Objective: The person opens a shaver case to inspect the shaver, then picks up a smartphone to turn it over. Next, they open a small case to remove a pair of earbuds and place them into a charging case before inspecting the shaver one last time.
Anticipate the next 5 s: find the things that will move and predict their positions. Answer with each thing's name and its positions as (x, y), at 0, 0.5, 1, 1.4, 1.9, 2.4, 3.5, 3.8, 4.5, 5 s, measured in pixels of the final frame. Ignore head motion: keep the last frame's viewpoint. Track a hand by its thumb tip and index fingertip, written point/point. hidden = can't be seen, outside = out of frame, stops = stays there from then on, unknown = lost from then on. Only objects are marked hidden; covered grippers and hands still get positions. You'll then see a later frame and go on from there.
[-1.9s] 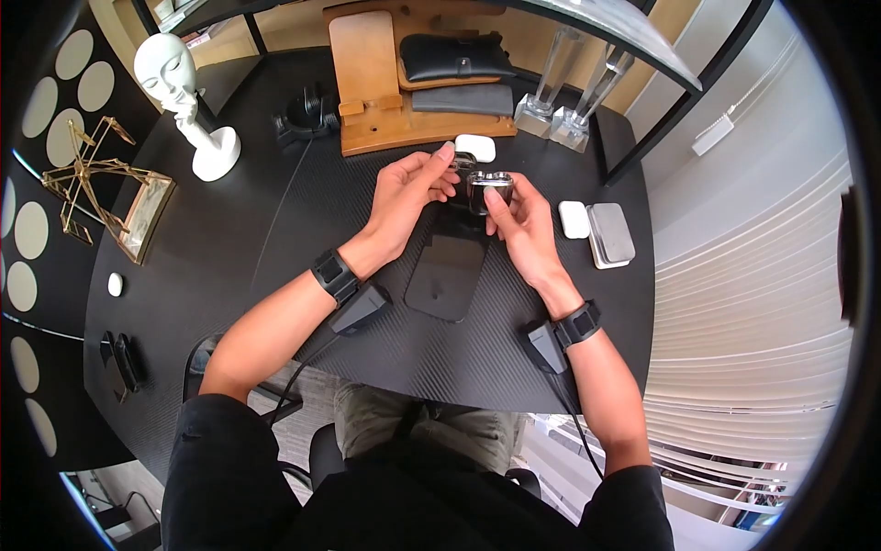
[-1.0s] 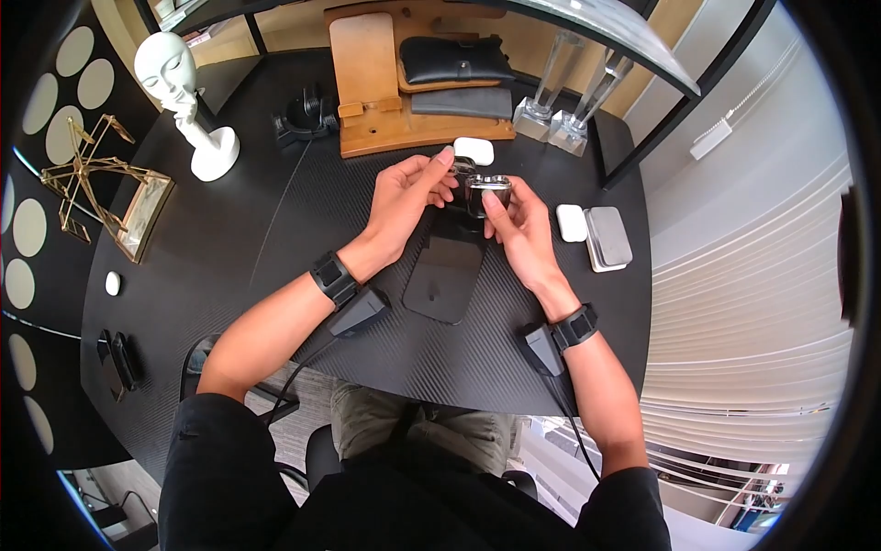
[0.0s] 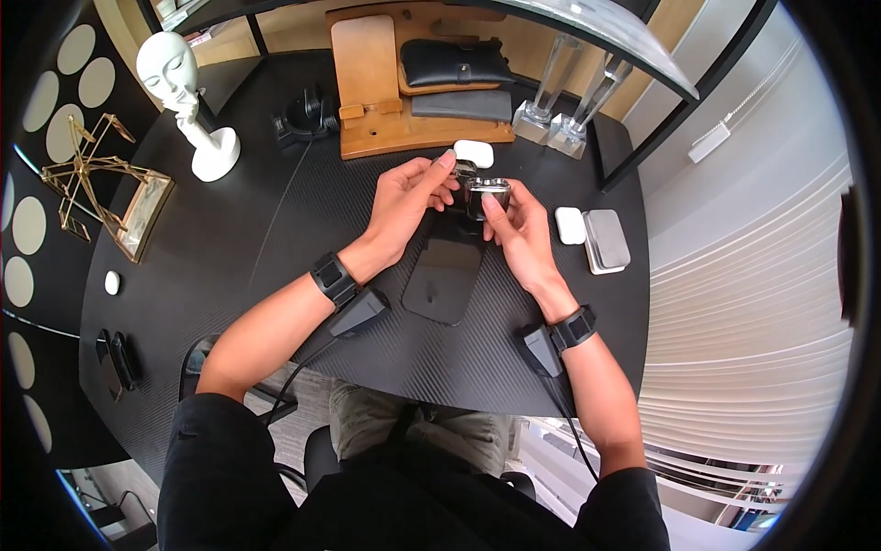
left hand: (446, 160)/(453, 178) (455, 166)/(459, 185) (449, 163)/(455, 179) (452, 164)/(457, 181) (442, 155)/(453, 179) (449, 163)/(456, 182) (464, 173)/(463, 193) (460, 172)/(462, 194) (464, 174)/(465, 193) (443, 152)/(456, 174)

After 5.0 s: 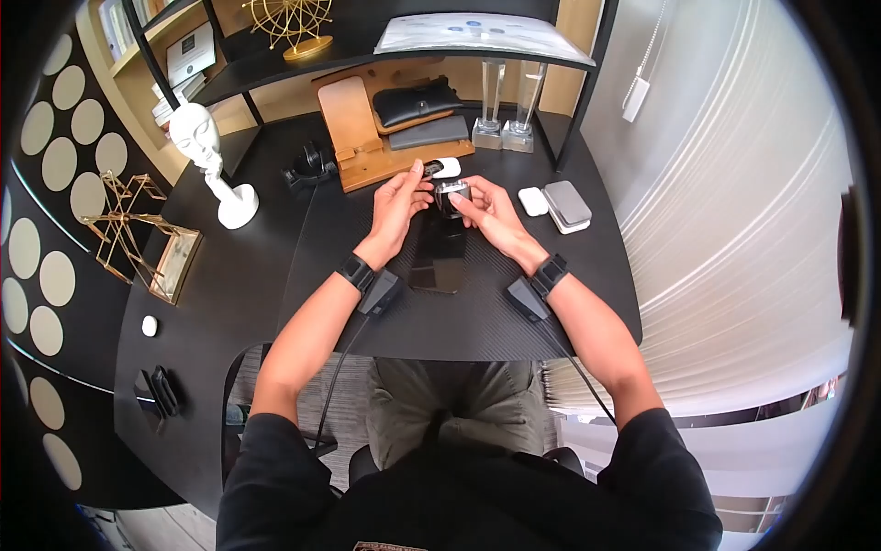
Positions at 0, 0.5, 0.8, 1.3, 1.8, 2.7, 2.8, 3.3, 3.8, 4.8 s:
translucent shaver cap: (432, 168) (453, 185) (452, 183) (448, 188) (470, 164) (457, 178) (473, 167) (447, 185) (453, 183) (444, 184)
left hand: (414, 164)/(429, 179) (444, 189)/(448, 189) (451, 195)/(452, 183) (454, 202)/(453, 186) (455, 203)/(455, 191) (455, 203)/(456, 193) (453, 203)/(455, 194) stops
right hand: (451, 198)/(450, 190) (451, 199)/(455, 183) (460, 191)/(457, 184) (459, 189)/(453, 189) (487, 168)/(475, 169) (472, 178)/(463, 176) (487, 169)/(475, 167) (461, 187)/(454, 185) (470, 180)/(462, 185) (458, 190)/(453, 187)

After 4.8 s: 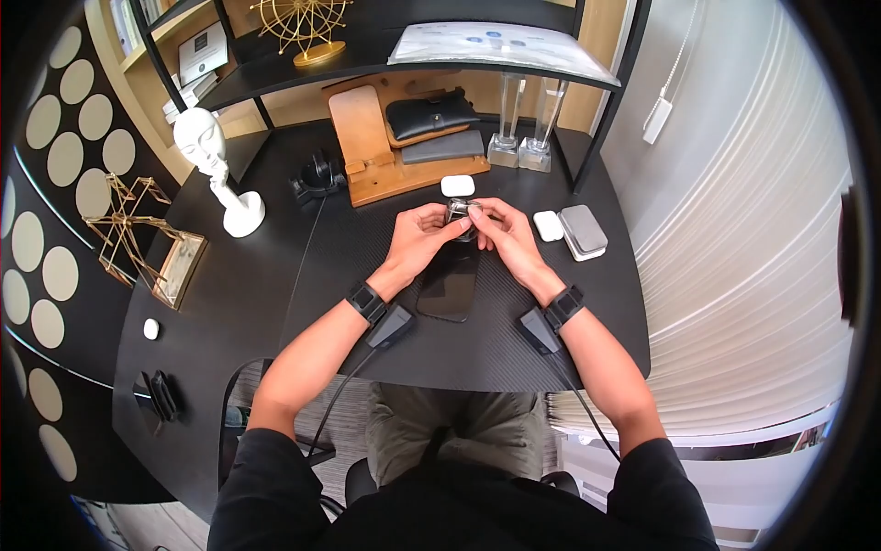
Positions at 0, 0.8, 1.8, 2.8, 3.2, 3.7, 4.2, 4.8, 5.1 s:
translucent shaver cap: (458, 207) (454, 205) (441, 194) (452, 213) (450, 215) (459, 211) (470, 206) stops
left hand: (465, 221)/(465, 216) (454, 209)/(454, 202) (433, 192)/(444, 200) (458, 215)/(459, 212) (459, 216)/(459, 212) stops
right hand: (473, 214)/(467, 209) (459, 230)/(461, 214) (472, 218)/(469, 213) (460, 227)/(459, 220) (460, 229)/(459, 221) (462, 224)/(461, 221) stops

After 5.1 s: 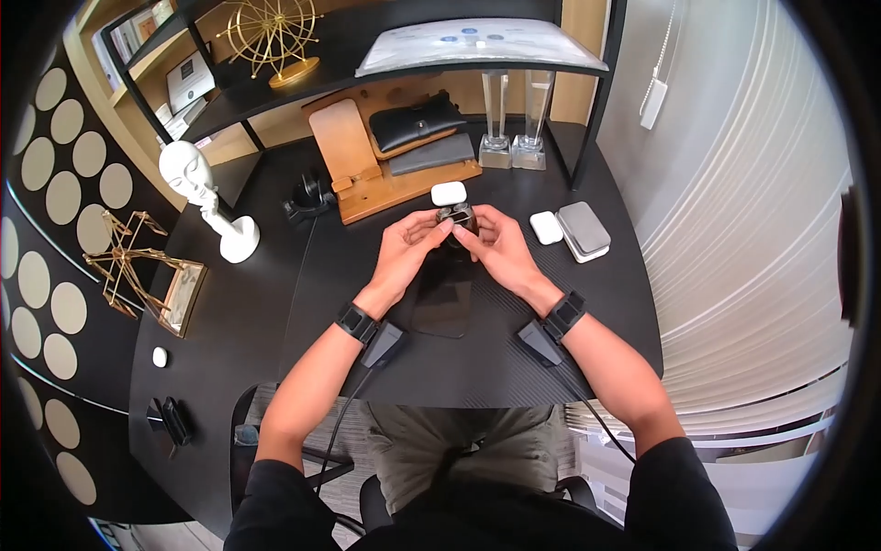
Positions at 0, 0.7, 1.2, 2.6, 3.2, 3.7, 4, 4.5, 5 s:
compact black and chrome shaver: (458, 225) (479, 214) (489, 182) stops
translucent shaver cap: (458, 212) (474, 205) (490, 188) stops
black smartphone: (443, 295) (443, 295) (443, 295) (445, 194) (451, 195) (447, 194) (438, 190) (341, 166) (321, 138)
left hand: (446, 223)/(450, 215) (439, 223)/(440, 215) (439, 225)/(441, 216) (431, 207)/(435, 195) (436, 224)/(438, 203) (436, 221)/(435, 199) (428, 214)/(428, 195) (342, 188)/(337, 177) (323, 150)/(314, 149)
right hand: (457, 231)/(458, 220) (479, 219)/(496, 198) (475, 229)/(476, 210) (452, 233)/(450, 220) (454, 227)/(450, 216) (453, 223)/(454, 220) stops

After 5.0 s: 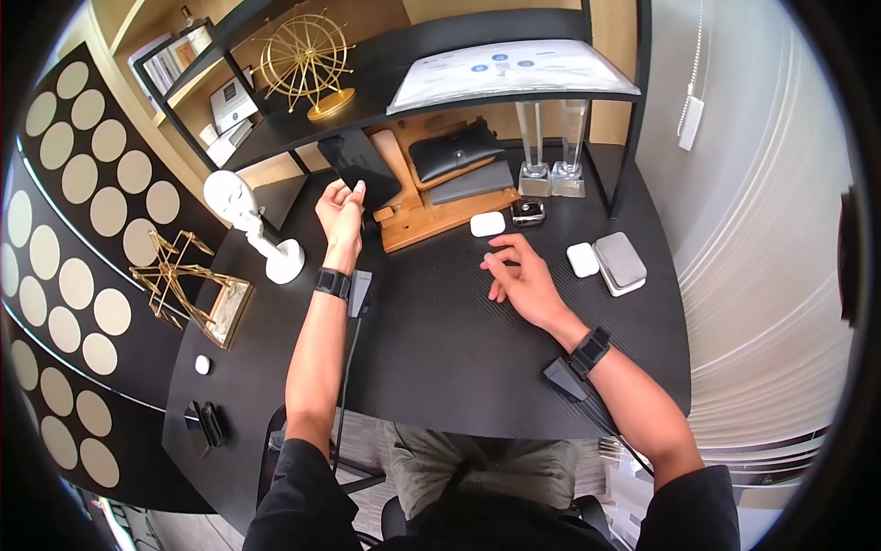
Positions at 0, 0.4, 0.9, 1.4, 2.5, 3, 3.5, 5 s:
black smartphone: (361, 168) (375, 167) stops
white box base with gray insert: (618, 267) (618, 267) (618, 267) (618, 267) (529, 240) (493, 259) (474, 245) (474, 245)
gray box lid: (621, 259) (621, 259) (621, 259) (621, 259) (527, 233) (489, 253) (507, 245) (491, 240)
left hand: (362, 182)/(354, 181) (375, 185)/(354, 178) (378, 188)/(363, 179) (459, 240)/(462, 235) (471, 249)/(481, 240) (481, 263)/(486, 244) (462, 242)/(468, 235) (451, 239)/(478, 240)
right hand: (490, 260)/(493, 248) (489, 260)/(492, 249) (491, 264)/(489, 253) (489, 267)/(491, 253) (515, 248)/(532, 213) (480, 276)/(496, 231) (509, 251)/(521, 220) (505, 244)/(519, 216)

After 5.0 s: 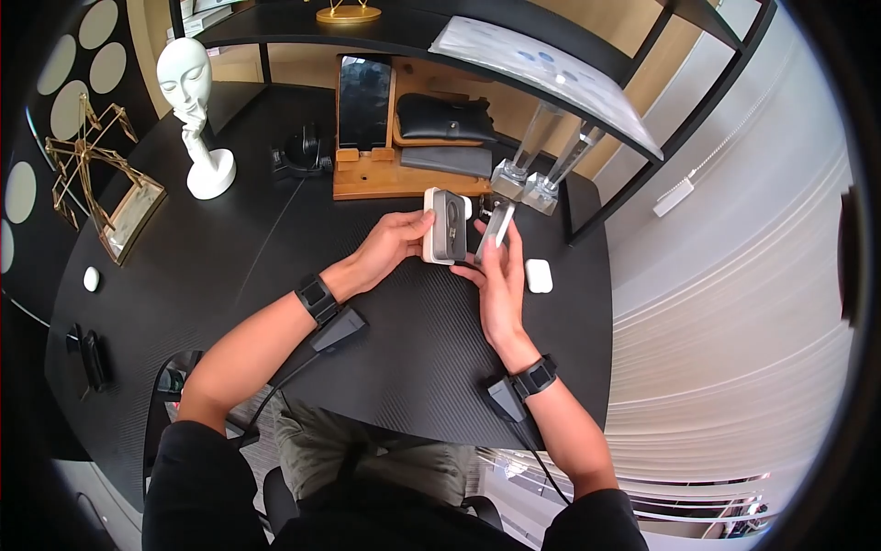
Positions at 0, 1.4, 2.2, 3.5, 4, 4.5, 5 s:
white box base with gray insert: (445, 226) (440, 248) (431, 229) (428, 227) (423, 220) (440, 232) (445, 237)
gray box lid: (494, 234) (445, 269) stops
small silver tool with ring handle: (452, 226) (444, 246) (489, 248) (597, 244) (580, 238) (491, 242) (481, 246)
left hand: (431, 213)/(453, 222) (437, 218)/(450, 249) (415, 199)/(436, 226) (411, 193)/(431, 224) (409, 188)/(441, 207) (431, 207)/(448, 225) (436, 211)/(449, 217)
right hand: (488, 239)/(503, 214) (447, 259)/(457, 250) (472, 250)/(489, 259) (603, 243)/(601, 237) (588, 242)/(587, 224) (506, 238)/(493, 235) (487, 244)/(479, 245)

